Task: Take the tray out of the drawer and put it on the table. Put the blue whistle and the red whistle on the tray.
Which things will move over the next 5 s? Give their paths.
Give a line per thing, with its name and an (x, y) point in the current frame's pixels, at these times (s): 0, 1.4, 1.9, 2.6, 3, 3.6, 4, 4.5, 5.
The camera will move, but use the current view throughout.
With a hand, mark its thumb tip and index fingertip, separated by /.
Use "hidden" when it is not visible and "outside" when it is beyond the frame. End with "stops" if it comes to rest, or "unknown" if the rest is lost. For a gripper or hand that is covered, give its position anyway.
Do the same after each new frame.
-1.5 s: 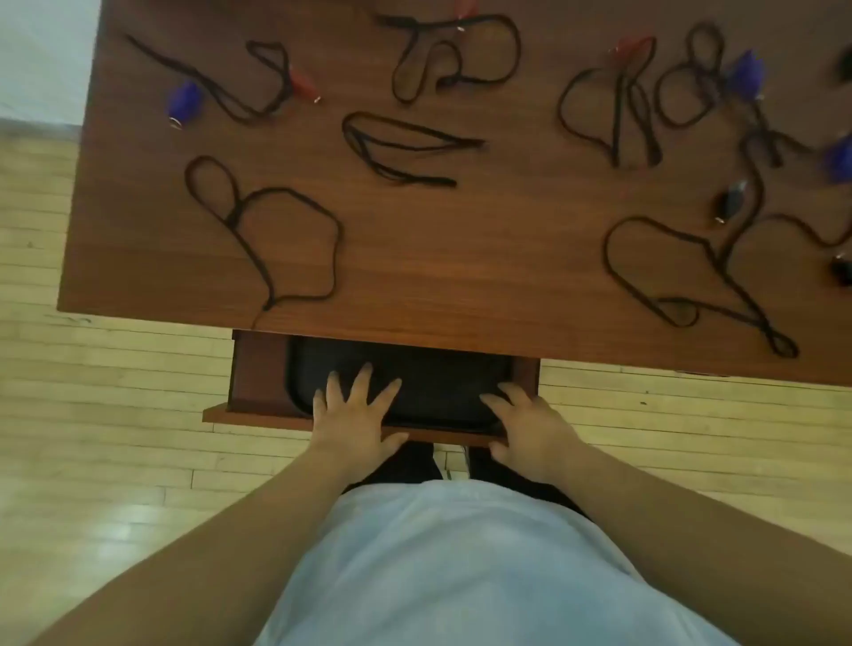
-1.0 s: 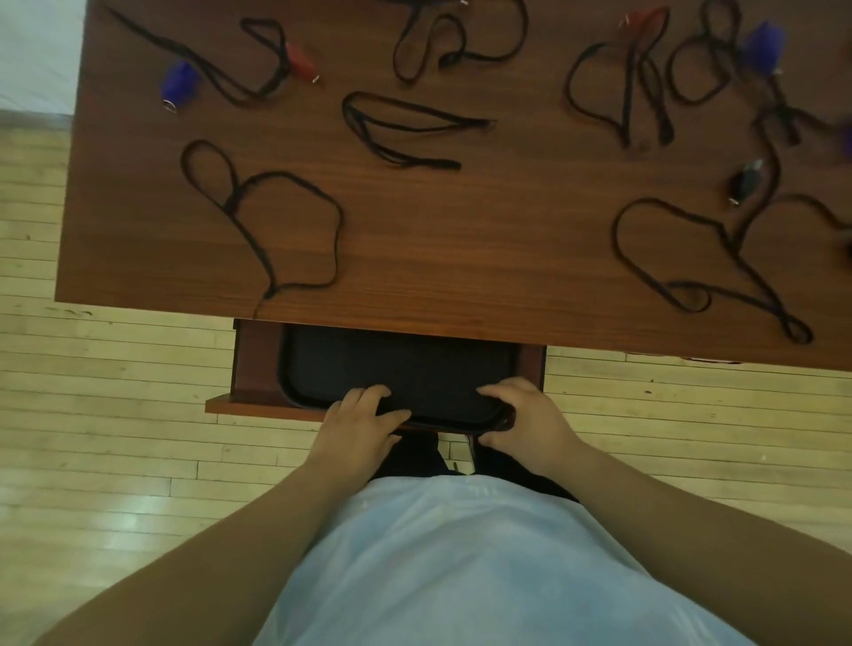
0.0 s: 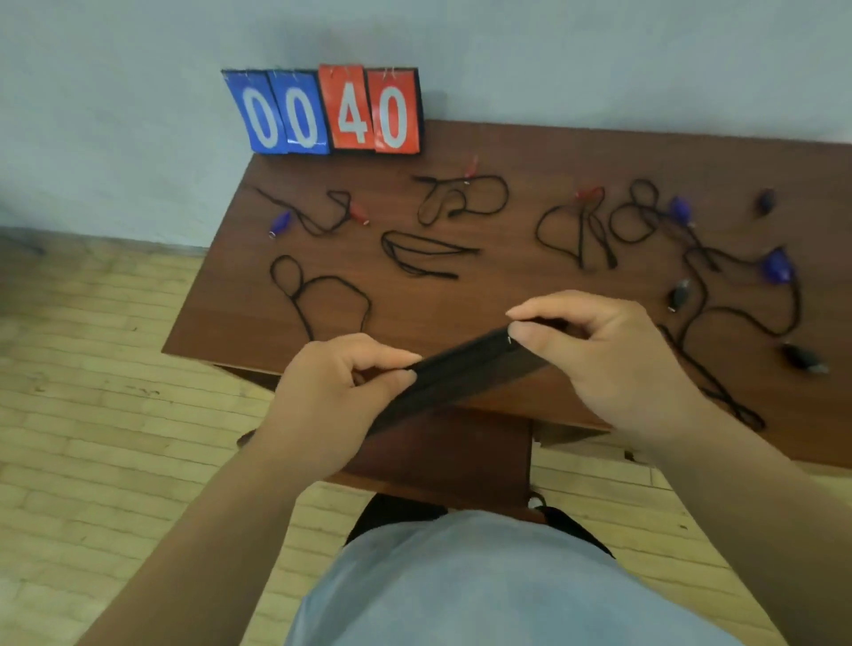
black tray: (450, 376) (468, 328) stops
blue whistle: (280, 224) (280, 224) (280, 224) (284, 221) (292, 205) (407, 275) stops
red whistle: (358, 213) (358, 213) (358, 213) (357, 211) (393, 206) (449, 280) (447, 271) (446, 271) (439, 263)
left hand: (406, 372)/(421, 358) (478, 384)/(462, 339) (381, 331)/(368, 302) (287, 226)/(278, 203) (290, 201)/(287, 189) (411, 277)/(416, 264) (413, 275)/(421, 263) (406, 277)/(411, 261) (402, 274)/(406, 259)
right hand: (518, 327)/(507, 316) (531, 382)/(546, 353) (442, 333)/(452, 306) (351, 216)/(356, 193) (381, 202)/(387, 195) (440, 281)/(442, 266) (439, 277)/(439, 259) (436, 286)/(438, 255) (420, 274)/(414, 253)

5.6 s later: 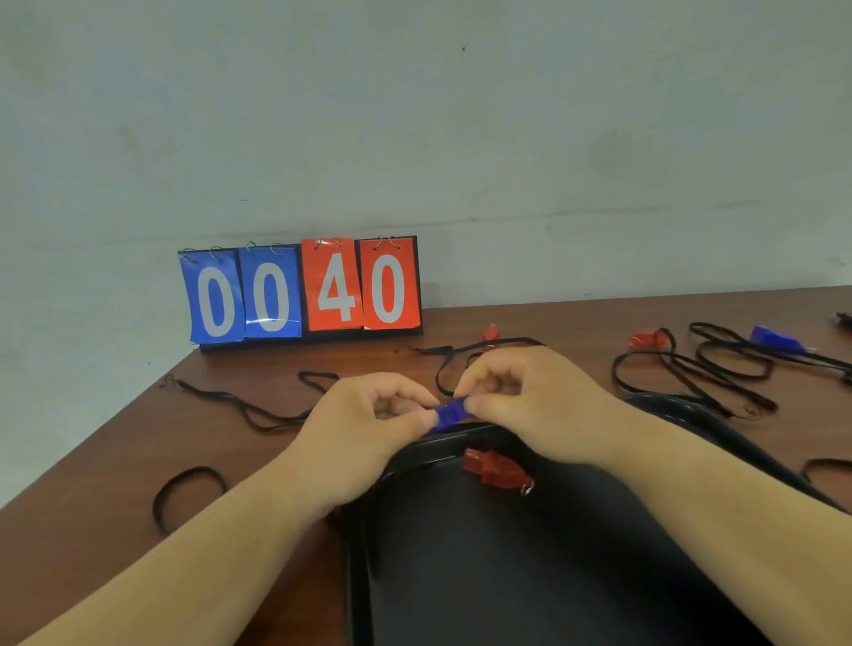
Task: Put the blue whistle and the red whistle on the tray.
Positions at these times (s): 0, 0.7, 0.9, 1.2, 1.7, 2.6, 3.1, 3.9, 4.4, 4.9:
blue whistle: (450, 414) (464, 419) (469, 412) (487, 387) (472, 422) (437, 421) stops
red whistle: (497, 469) (497, 469) (497, 469) (497, 469) (497, 469) (511, 421) (484, 438) (472, 427) stops
left hand: (434, 413)/(438, 405) (428, 464)/(439, 416) (413, 447)/(424, 423) (446, 416)/(442, 397) (451, 433)/(458, 386) (444, 430)/(444, 410) (447, 456)/(456, 400) (469, 444)/(460, 393) (461, 438)/(460, 394) (467, 440)/(462, 400)
right hand: (462, 400)/(457, 399) (473, 424)/(468, 405) (480, 418)/(475, 398) (500, 392)/(491, 374) (485, 418)/(474, 405) (496, 412)/(473, 384) (482, 450)/(477, 425) (473, 433)/(470, 415) (480, 423)/(473, 414) (482, 425)/(472, 417)

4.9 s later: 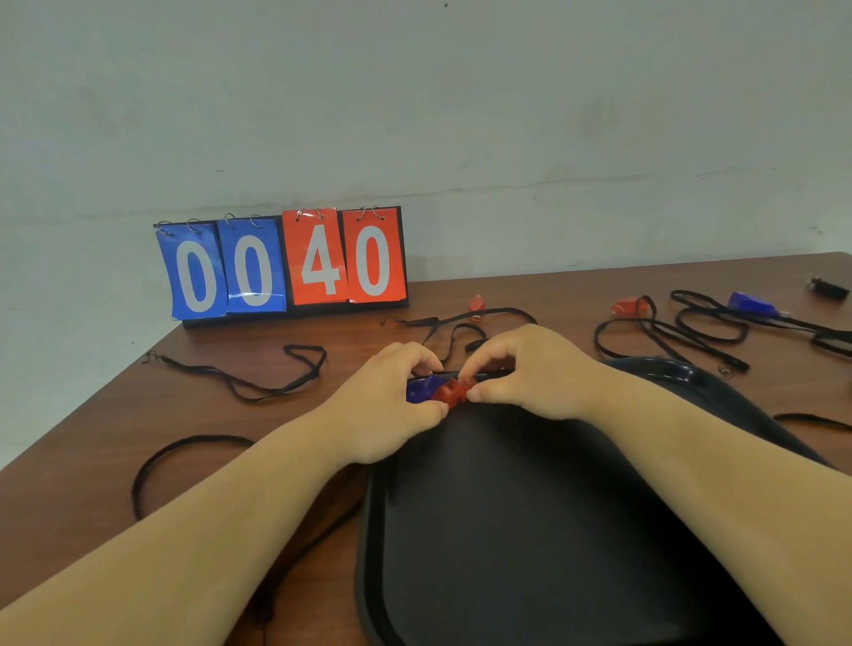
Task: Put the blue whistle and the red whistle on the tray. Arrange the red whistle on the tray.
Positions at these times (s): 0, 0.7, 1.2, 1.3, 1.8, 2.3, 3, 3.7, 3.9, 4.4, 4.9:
red whistle: (475, 304) (475, 304) (487, 285) (495, 267) (547, 274) (534, 360) (541, 360) (503, 391) (503, 384) (512, 390) (512, 390)
red whistle: (630, 308) (627, 300) (625, 295) (631, 278) (604, 303) (596, 412) (596, 412) (591, 414) (584, 409) (557, 404) (573, 394)
left hand: (451, 405)/(446, 367) (524, 304)/(506, 264) (483, 293)/(480, 294) (491, 268)/(487, 267) (544, 263)/(559, 252) (526, 360)/(520, 342) (533, 379)/(529, 357) (501, 406)/(479, 357) (506, 399)/(481, 361) (535, 407)/(529, 354) (545, 415)/(542, 385)
right hand: (465, 390)/(456, 383) (618, 295)/(614, 270) (616, 303)/(611, 302) (617, 287)/(617, 282) (597, 299)/(591, 284) (564, 372)/(562, 344) (547, 373)/(549, 357) (582, 434)/(541, 403) (578, 424)/(547, 407) (585, 400)/(562, 388) (561, 356)/(563, 342)

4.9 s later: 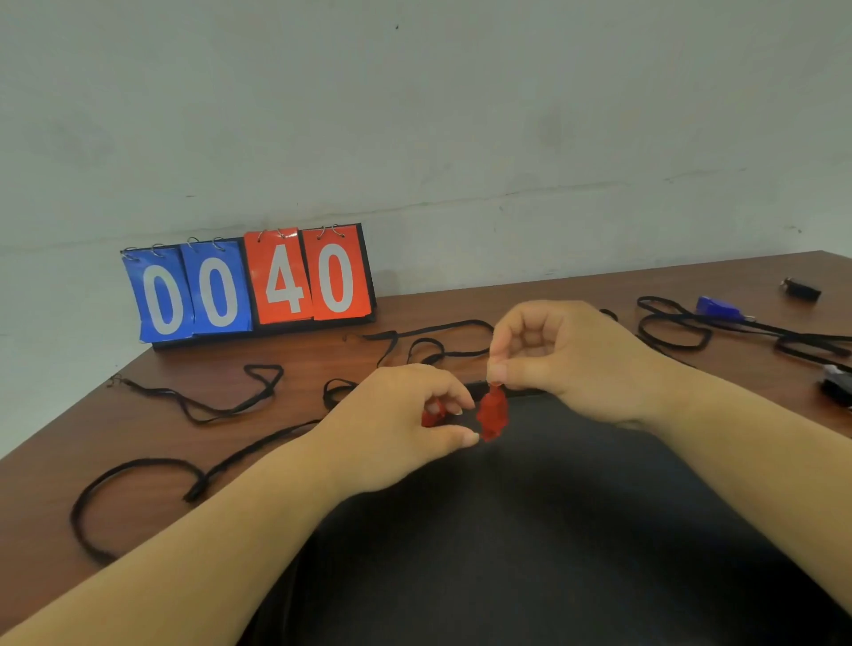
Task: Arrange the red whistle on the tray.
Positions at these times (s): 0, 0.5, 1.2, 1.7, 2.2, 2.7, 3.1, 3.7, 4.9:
red whistle: (493, 412) (494, 407) (486, 389) (454, 358) (456, 347) (457, 384) (463, 393) (475, 418) (467, 404)
left hand: (477, 432)/(479, 401) (480, 415)/(478, 407) (485, 416)/(482, 382) (431, 347)/(437, 341) (446, 354)/(446, 315) (467, 382)/(457, 363) (468, 387)/(460, 369) (467, 440)/(445, 365) (463, 423)/(452, 369)
right hand: (490, 372)/(490, 357) (486, 361)/(493, 349) (486, 341)/(497, 336) (482, 365)/(488, 348) (473, 381)/(474, 349) (479, 352)/(470, 341) (483, 397)/(472, 370) (484, 427)/(487, 401) (482, 402)/(472, 377)

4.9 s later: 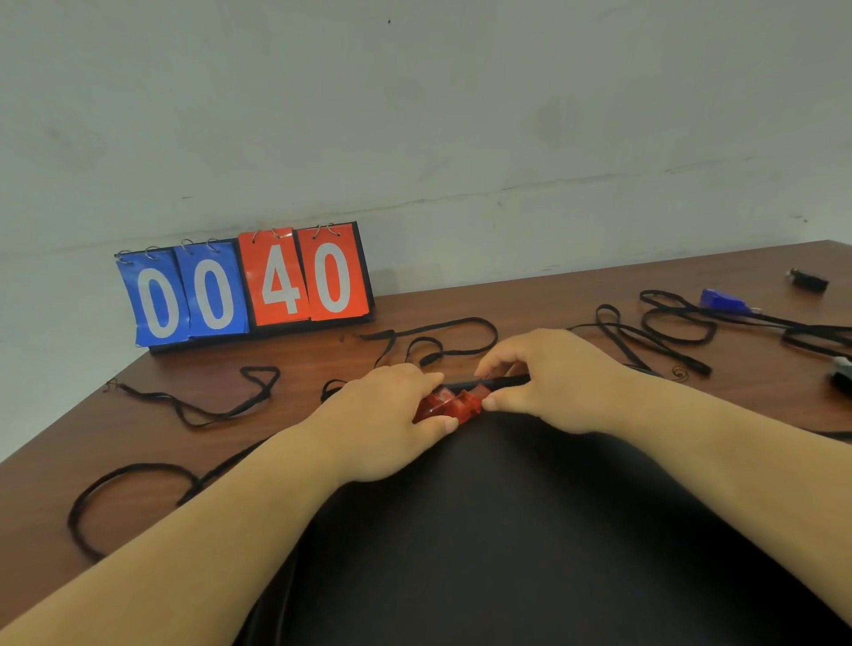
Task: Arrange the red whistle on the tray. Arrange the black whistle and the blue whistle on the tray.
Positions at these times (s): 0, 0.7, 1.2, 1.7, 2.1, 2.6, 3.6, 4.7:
black whistle: (841, 380) (841, 380) (841, 380) (836, 375) (814, 369) (772, 296) (481, 372) (507, 403)
blue whistle: hidden hidden outside outside outside outside (558, 463) (558, 463)
left hand: (462, 422)/(450, 368) (736, 417)/(677, 311) outside outside (851, 388)/(851, 360) (791, 319)/(826, 280) (463, 399)/(473, 361) (490, 415)/(481, 366)
right hand: (481, 401)/(470, 376) outside/(824, 322) outside outside outside outside (509, 382)/(491, 342) (522, 406)/(508, 389)

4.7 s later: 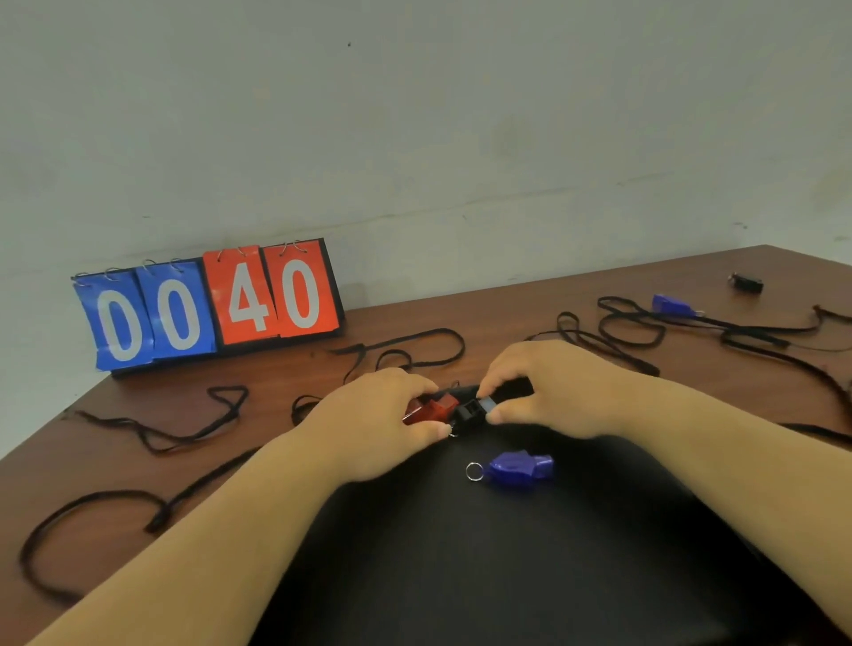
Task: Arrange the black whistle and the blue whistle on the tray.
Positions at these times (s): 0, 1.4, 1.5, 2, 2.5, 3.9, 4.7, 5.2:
blue whistle: (519, 468) (519, 468) (519, 468) (519, 468) (500, 453) (493, 408) stops
left hand: (454, 425)/(447, 377) (439, 421)/(450, 380) (439, 421)/(450, 380) (456, 413)/(457, 369) (483, 461)/(493, 441) (459, 411)/(469, 370) (483, 416)/(462, 359) (485, 416)/(469, 366)
right hand: (485, 415)/(472, 398) (482, 404)/(481, 391) (480, 404)/(486, 398) (502, 417)/(506, 406) (521, 446)/(518, 438) (504, 409)/(490, 386) (511, 404)/(502, 384) (515, 406)/(503, 376)

